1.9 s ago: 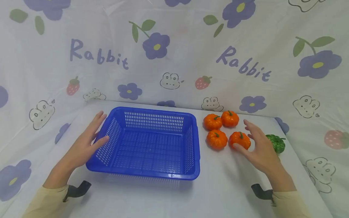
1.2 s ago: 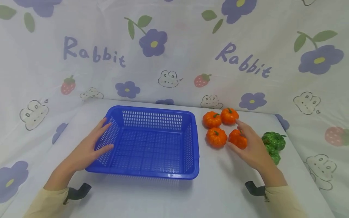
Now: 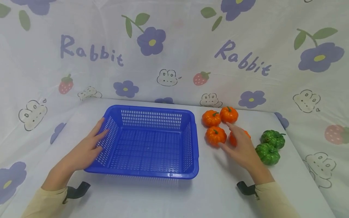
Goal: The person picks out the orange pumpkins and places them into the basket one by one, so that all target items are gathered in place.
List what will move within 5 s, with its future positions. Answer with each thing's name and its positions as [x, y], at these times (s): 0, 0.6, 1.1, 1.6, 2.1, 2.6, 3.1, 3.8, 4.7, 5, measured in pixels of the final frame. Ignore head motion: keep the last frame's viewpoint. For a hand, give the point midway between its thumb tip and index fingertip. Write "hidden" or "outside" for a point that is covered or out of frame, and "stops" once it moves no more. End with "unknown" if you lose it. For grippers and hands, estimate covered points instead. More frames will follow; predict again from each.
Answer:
small orange pumpkin: [216, 136] [216, 136] [215, 136] [214, 136] [214, 136] [214, 135] [215, 131] [215, 127] stops
right hand: [221, 131] [217, 131] [215, 133] [215, 134] [215, 134] [215, 133] [216, 129] [216, 126] stops

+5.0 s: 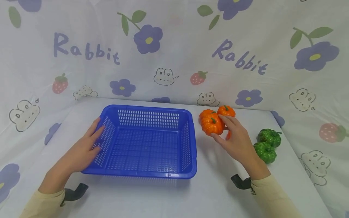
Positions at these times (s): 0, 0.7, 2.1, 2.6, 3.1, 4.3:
small orange pumpkin: [213, 124] [211, 121] [204, 114] [199, 109] [192, 106] [178, 101]
right hand: [214, 124] [212, 121] [206, 114] [202, 111] [196, 107] [183, 102]

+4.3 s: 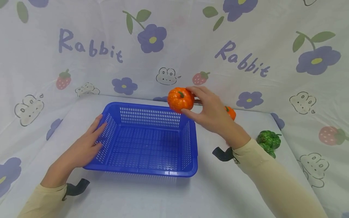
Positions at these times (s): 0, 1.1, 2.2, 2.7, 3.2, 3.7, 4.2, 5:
small orange pumpkin: [181, 100] [157, 99] [142, 104] [138, 108] [132, 111] [127, 114] [123, 117] [124, 121]
right hand: [185, 101] [164, 100] [150, 104] [146, 107] [140, 110] [136, 113] [131, 116] [132, 119]

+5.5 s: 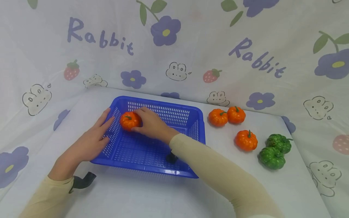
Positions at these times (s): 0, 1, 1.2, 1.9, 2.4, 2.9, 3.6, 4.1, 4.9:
right hand: [139, 120] [140, 121] [140, 119] [143, 110] [150, 108] [162, 102] [179, 101] [184, 103] [199, 108]

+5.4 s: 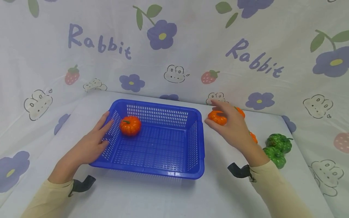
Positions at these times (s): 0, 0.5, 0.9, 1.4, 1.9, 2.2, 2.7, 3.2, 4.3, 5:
right hand: [208, 111] [216, 112] [222, 114] [232, 117] [243, 117] [247, 117] [252, 120] [250, 124] [246, 129] [243, 133]

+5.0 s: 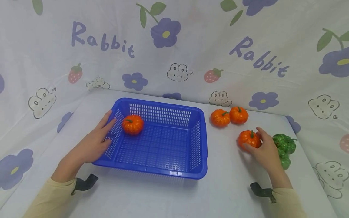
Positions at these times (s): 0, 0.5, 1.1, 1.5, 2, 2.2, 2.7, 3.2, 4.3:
small orange pumpkin: [249, 140] [250, 139] [249, 139] [249, 140] [248, 140] [249, 138] [248, 134] [247, 129] [237, 120]
right hand: [247, 133] [246, 135] [246, 135] [247, 136] [246, 135] [246, 133] [247, 129] [245, 126] [235, 118]

